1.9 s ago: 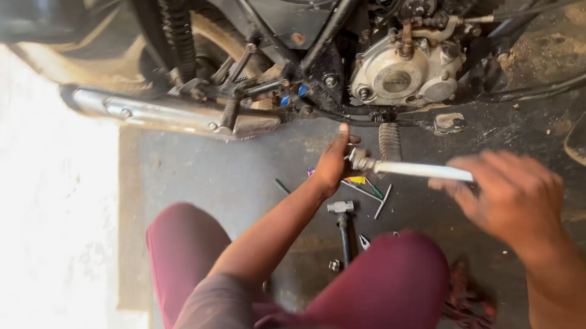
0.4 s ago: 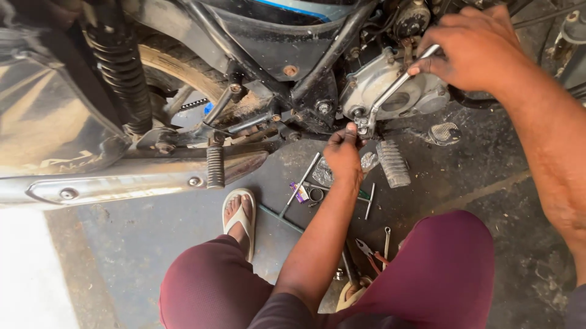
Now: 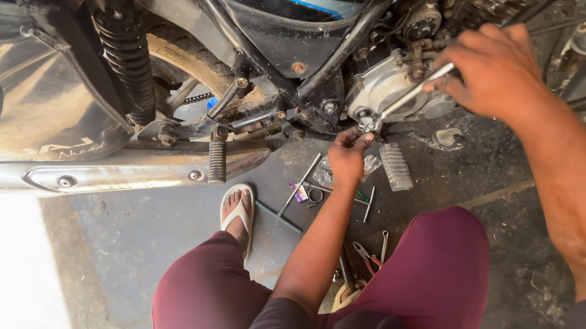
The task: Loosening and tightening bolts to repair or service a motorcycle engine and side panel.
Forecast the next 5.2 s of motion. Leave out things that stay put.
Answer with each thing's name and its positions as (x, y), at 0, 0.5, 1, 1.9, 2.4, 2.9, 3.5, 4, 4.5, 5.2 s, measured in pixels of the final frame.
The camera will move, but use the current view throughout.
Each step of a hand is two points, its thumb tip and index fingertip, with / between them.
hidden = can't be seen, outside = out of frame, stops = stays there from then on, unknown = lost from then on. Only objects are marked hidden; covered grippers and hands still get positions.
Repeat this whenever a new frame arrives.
chrome kick-start lever with ribbed rubber pedal: (412, 93) (416, 93) (417, 111) (414, 90) (418, 120) (403, 112) (391, 86) (397, 110) (425, 131) (488, 66)
left hand: (369, 135)/(362, 129) (374, 132)/(364, 129) (370, 132)/(365, 127) (365, 128)/(361, 125) (338, 101)/(345, 108) (426, 88)/(399, 79) (394, 110)/(387, 106) (381, 117)/(375, 114) (462, 115)/(431, 120) (505, 81)/(484, 55)
right hand: (433, 94)/(442, 77) (439, 94)/(445, 70) (442, 118)/(459, 90) (446, 71)/(459, 62) (425, 142)/(405, 111) (366, 182)/(373, 154) (385, 152)/(405, 123) (384, 156)/(403, 125) (387, 158)/(407, 129) (386, 162)/(404, 132)

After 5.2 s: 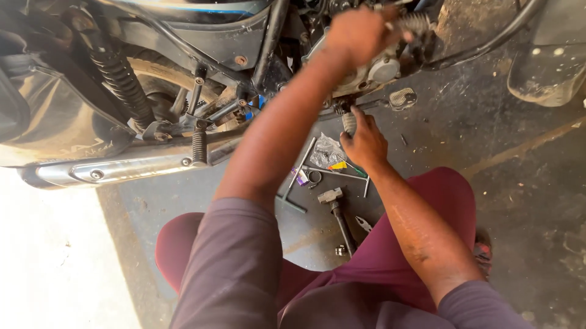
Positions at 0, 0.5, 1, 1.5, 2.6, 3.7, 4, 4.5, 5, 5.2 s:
chrome kick-start lever with ribbed rubber pedal: (396, 27) (328, 69) (402, 44) (364, 77) (357, 81) (331, 51) (328, 57) (358, 61) (360, 57) (351, 53)
left hand: (410, 36)/(394, 19) (378, 15)/(367, 3) (401, 41)/(408, 31) (312, 106)/(313, 109) (309, 110)/(313, 107) (309, 105)/(310, 104) (310, 106)/(305, 103) (315, 106)/(308, 102) (316, 102)/(310, 98) (318, 104)/(310, 97)
right hand: (343, 136)/(355, 106) (344, 134)/(356, 105) (342, 135)/(353, 105) (391, 63)/(414, 39) (366, 76)/(401, 60) (322, 46)/outside (328, 51)/(347, 16) (403, 51)/(413, 23) (405, 48)/(404, 25) (394, 38)/(393, 22)

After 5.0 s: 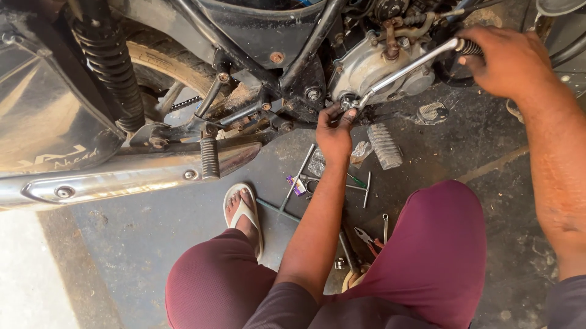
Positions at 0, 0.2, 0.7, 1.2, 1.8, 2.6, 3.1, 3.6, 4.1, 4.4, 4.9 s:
chrome kick-start lever with ribbed rubber pedal: (412, 66) (409, 61) (369, 52) (361, 102) (339, 113) (338, 141) (387, 141) (324, 127) (355, 151) (329, 158) (325, 154)
left hand: (353, 111)/(341, 105) (356, 113)/(341, 103) (353, 112)/(341, 108) (350, 117)/(346, 108) (323, 130)/(322, 120) (325, 149)/(288, 120) (375, 152)/(354, 129) (304, 149)/(296, 155) (371, 182)/(366, 181) (340, 183)/(330, 175) (325, 170)/(309, 167)
right hand: (466, 63)/(467, 39) (467, 51)/(471, 34) (410, 23)/(406, 8) (358, 116)/(344, 92) (313, 145)/(314, 143) (414, 176)/(427, 153) (385, 158)/(403, 137) (380, 159)/(402, 135) (389, 159)/(405, 146) (390, 149)/(405, 136) (389, 151)/(401, 136)

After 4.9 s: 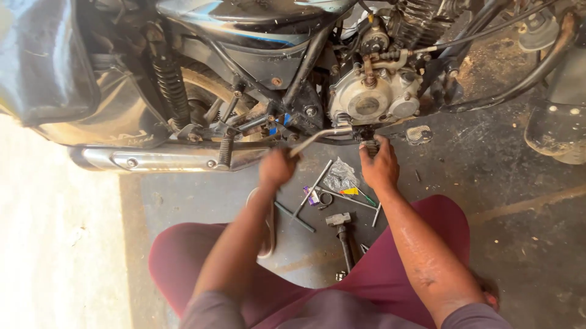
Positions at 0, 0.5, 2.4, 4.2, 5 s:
chrome kick-start lever with ribbed rubber pedal: (305, 143) (373, 92) hidden (427, 186) (331, 116)
dark metal coil spring: (326, 199) (326, 199) (319, 203) (334, 123) (329, 124)
left hand: (301, 156)/(293, 154) (418, 91)/(388, 96) (314, 197)/(314, 193) (330, 131)/(326, 128) (325, 132)/(321, 129)

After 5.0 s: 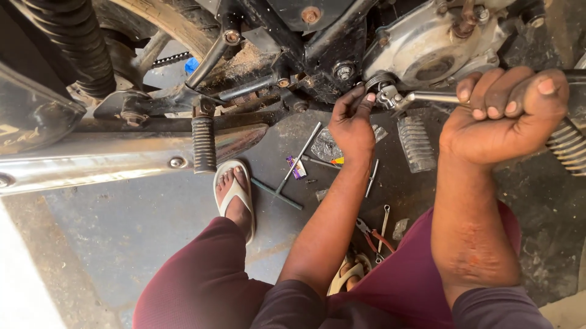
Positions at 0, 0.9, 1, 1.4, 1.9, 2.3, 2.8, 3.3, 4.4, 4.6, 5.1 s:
chrome kick-start lever with ribbed rubber pedal: (451, 98) (451, 107) (447, 108) (442, 107) (412, 102) (397, 103) (412, 97) (409, 100) (443, 82) (445, 81) (460, 83)
dark metal coil spring: (380, 84) (385, 84) (386, 85) (387, 86) (383, 83) (388, 80) (382, 82) (385, 84) (394, 78) stops
left hand: (370, 97)/(361, 90) (375, 100)/(368, 97) (375, 101)/(369, 96) (382, 105)/(372, 94) (380, 102)/(370, 93) (380, 101)/(374, 97) (379, 99)/(384, 95) (377, 99)/(383, 94) (380, 90)/(373, 84) (381, 89)/(374, 82) (380, 83)/(371, 80)
right hand: (551, 87)/(515, 114) (527, 105)/(503, 122) (526, 110)/(501, 125) (507, 108)/(482, 111) (463, 113)/(455, 111) (437, 117)/(437, 118) (478, 92)/(467, 100) (468, 91)/(464, 93) (522, 57)/(502, 74) (522, 57)/(506, 70) (544, 67)/(526, 74)

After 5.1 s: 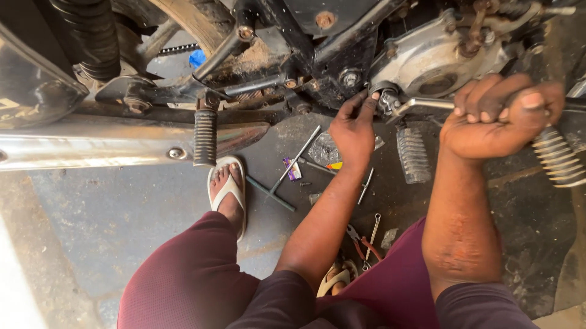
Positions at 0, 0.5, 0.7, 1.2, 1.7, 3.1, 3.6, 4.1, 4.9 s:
chrome kick-start lever with ribbed rubber pedal: (449, 105) (445, 96) (443, 94) (426, 91) (438, 87) (409, 94) (421, 97) (448, 92) (423, 108)
right hand: (530, 98)/(513, 102) (521, 82)/(510, 90) (517, 79)/(507, 86) (481, 77)/(482, 83) (508, 70)/(505, 77) (387, 81)/(401, 86) (396, 177)/(429, 105) (467, 146)/(501, 97) (372, 156)/(400, 136)

